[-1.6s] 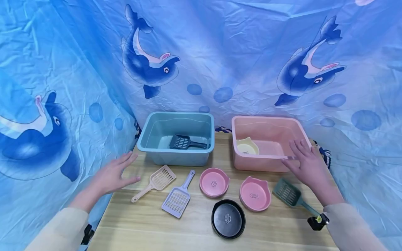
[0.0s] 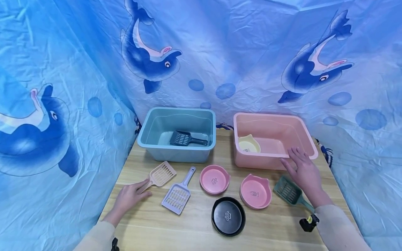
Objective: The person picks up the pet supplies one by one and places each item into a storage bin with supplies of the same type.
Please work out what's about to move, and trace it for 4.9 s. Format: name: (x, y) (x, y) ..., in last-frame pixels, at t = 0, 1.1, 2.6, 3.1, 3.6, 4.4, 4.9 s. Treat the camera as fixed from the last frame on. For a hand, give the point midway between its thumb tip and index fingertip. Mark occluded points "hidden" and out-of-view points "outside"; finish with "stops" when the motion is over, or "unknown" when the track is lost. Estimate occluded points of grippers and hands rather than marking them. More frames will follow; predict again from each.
beige litter scoop: (158, 177) (166, 175) (187, 124) (187, 126) (193, 142) stops
left hand: (144, 187) (148, 183) (171, 126) (172, 128) (174, 130) (175, 151) (178, 171)

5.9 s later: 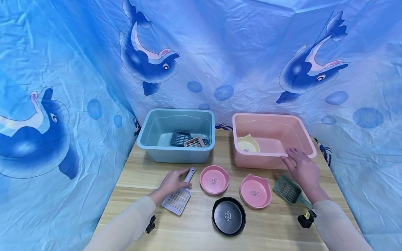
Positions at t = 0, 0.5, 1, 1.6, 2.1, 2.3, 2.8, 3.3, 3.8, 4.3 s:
lavender litter scoop: (179, 196) (179, 195) (178, 194) (174, 191) (172, 174) (169, 160) (172, 135) (170, 135) (175, 142) (175, 142)
left hand: (186, 177) (189, 180) (189, 180) (187, 175) (188, 159) (186, 145) (184, 120) (180, 119) (180, 127) (176, 130)

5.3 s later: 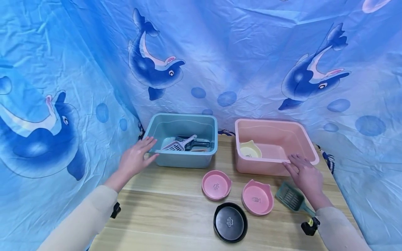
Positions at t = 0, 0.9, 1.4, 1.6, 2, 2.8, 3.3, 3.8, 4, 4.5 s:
right hand: (286, 161) (285, 162) (285, 162) (287, 163) (298, 172) (308, 196) (308, 206) (306, 209) stops

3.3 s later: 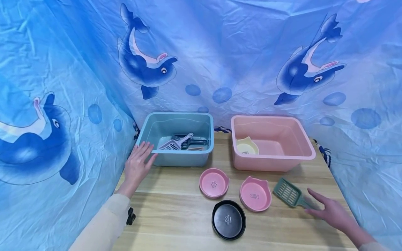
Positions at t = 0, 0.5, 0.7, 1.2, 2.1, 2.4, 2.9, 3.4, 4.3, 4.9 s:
green litter scoop: (291, 195) (291, 195) (292, 194) (292, 194) (289, 192) (282, 187) (252, 170) (216, 141) (173, 128) (175, 148)
right hand: (306, 202) (304, 204) (303, 204) (303, 206) (301, 201) (294, 195) (264, 176) (227, 144) (181, 130) (183, 132)

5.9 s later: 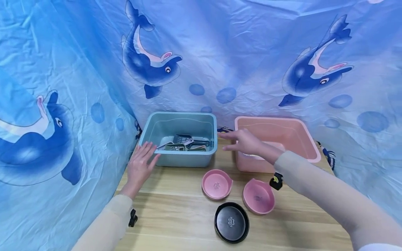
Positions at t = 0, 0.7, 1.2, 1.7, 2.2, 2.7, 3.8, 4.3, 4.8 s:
right hand: (218, 142) (251, 163) (264, 176) (269, 183) (270, 184) (270, 187) (266, 191) (265, 188) (264, 184)

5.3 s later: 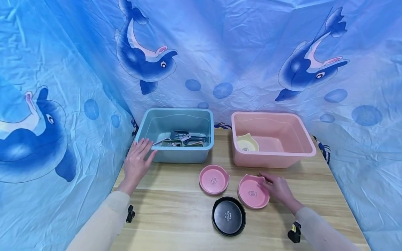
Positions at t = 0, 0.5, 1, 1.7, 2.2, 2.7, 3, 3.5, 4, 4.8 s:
pink cat-ear bowl with fish print: (254, 192) (253, 192) (253, 190) (263, 180) (273, 148) (274, 134) (274, 139) (273, 142) stops
right hand: (258, 179) (257, 179) (255, 175) (266, 165) (276, 131) (273, 120) (273, 126) (271, 130) (272, 132) (243, 135)

